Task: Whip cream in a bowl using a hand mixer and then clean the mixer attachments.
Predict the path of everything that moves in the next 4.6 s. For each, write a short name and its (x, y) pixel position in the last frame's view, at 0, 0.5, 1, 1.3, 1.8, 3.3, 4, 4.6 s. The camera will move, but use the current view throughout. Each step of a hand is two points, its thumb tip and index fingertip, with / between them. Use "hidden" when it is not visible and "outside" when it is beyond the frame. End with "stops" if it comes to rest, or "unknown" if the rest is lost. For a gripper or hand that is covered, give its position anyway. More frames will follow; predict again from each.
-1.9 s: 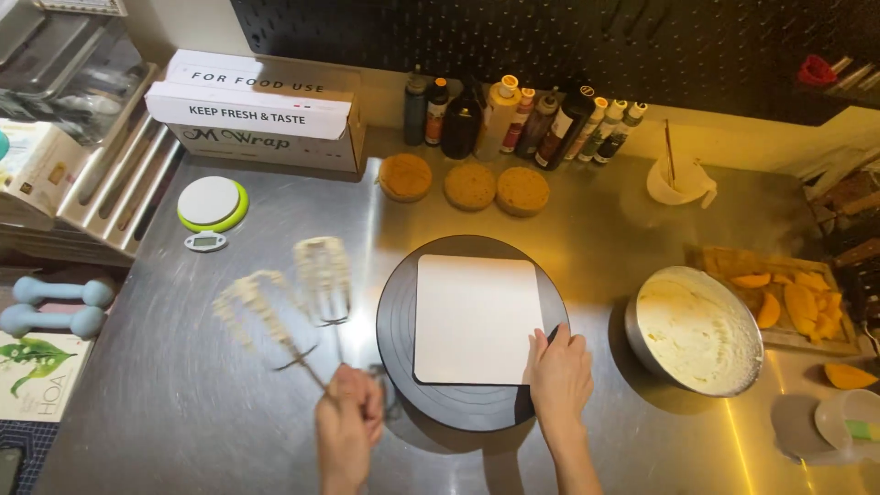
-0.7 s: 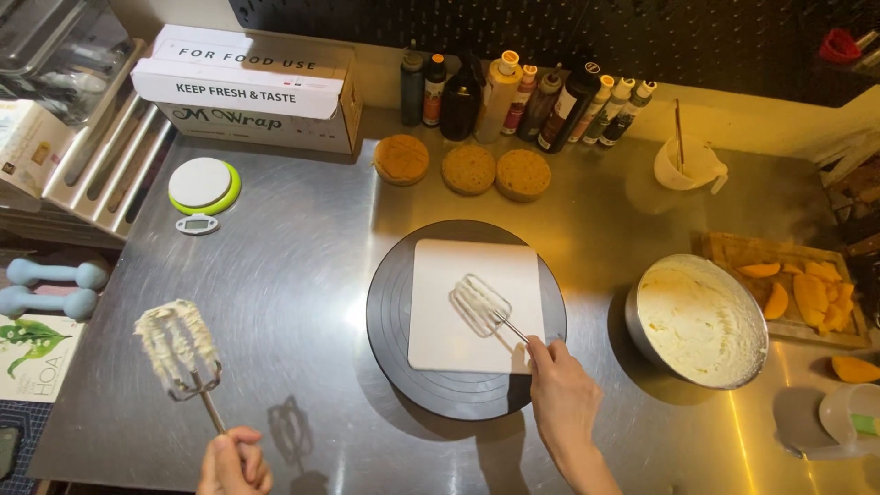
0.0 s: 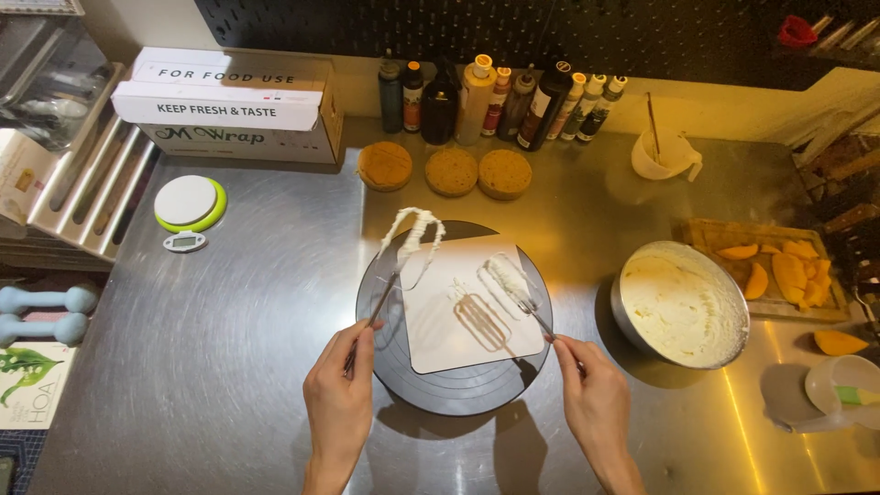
metal mixer beater: (410, 253) (460, 297) (457, 297) (455, 302) (462, 285) (656, 311) (668, 327) (690, 309)
metal mixer beater: (513, 287) (603, 317) (612, 334) (615, 333) (609, 338) (719, 317) (723, 308) (719, 306)
white square cake board: (470, 302) (473, 301) (470, 301) (459, 294) (461, 297) (410, 296) stops
round dark cake turntable: (454, 318) (456, 321) (457, 319) (454, 321) (455, 323) (408, 320) stops
left hand: (368, 334)/(374, 325) (402, 348)/(417, 313) (391, 345)/(412, 312) (386, 350)/(408, 317) (393, 335)/(417, 299) (638, 369)/(631, 364) (635, 369)/(636, 360) (758, 397)/(749, 387)
right hand: (557, 348)/(555, 340) (632, 391)/(614, 378) (636, 412)/(619, 397) (638, 414)/(621, 401) (634, 416)/(620, 401) (757, 364)/(747, 371) (765, 361)/(755, 363) (757, 360)/(738, 378)

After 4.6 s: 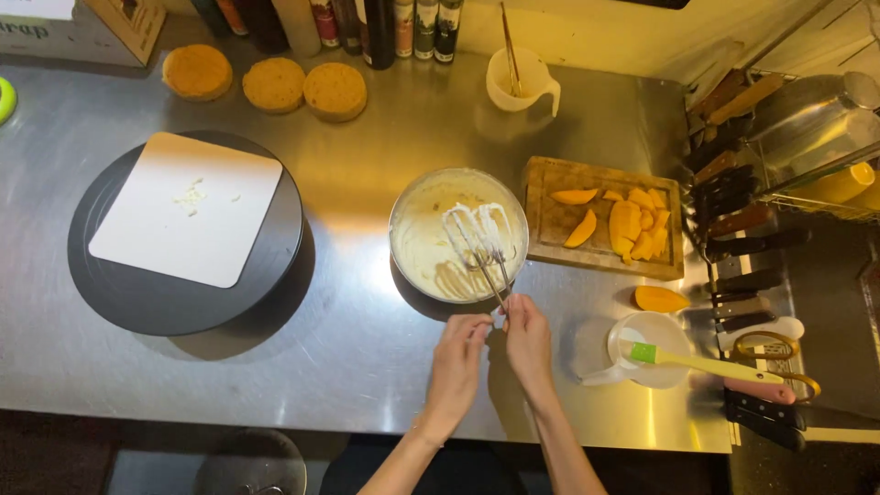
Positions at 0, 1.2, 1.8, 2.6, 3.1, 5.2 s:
metal mixer beater: (466, 241) (486, 231) (465, 258) (462, 268) (466, 286) hidden
metal mixer beater: (495, 239) (497, 229) (476, 255) (482, 262) (485, 277) hidden
metal bowl of whipped cream: (458, 235) (458, 235) (449, 243) (454, 252) (458, 259) hidden
left hand: (482, 330)/(487, 320) (378, 332)/(376, 283) (388, 246)/(384, 217) (395, 256)/(392, 227) (394, 258)/(393, 227) unknown
right hand: (516, 297)/(502, 315) (515, 281)/(507, 301) (509, 293)/(507, 308) (508, 307)/(509, 324) (511, 322)/(511, 333) unknown

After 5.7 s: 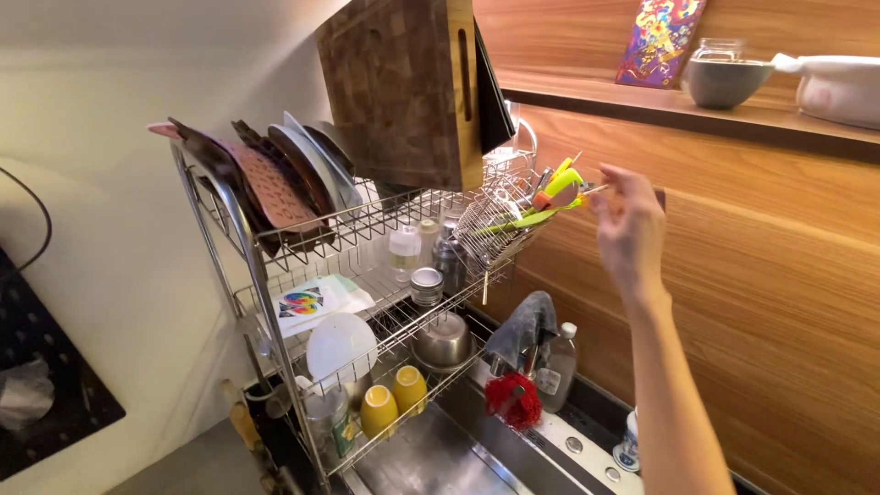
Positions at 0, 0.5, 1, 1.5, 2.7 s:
green silicone spatula: (558, 187) (541, 158) outside outside outside
right hand: (606, 186)/(601, 183) (560, 154)/(564, 147) outside outside outside

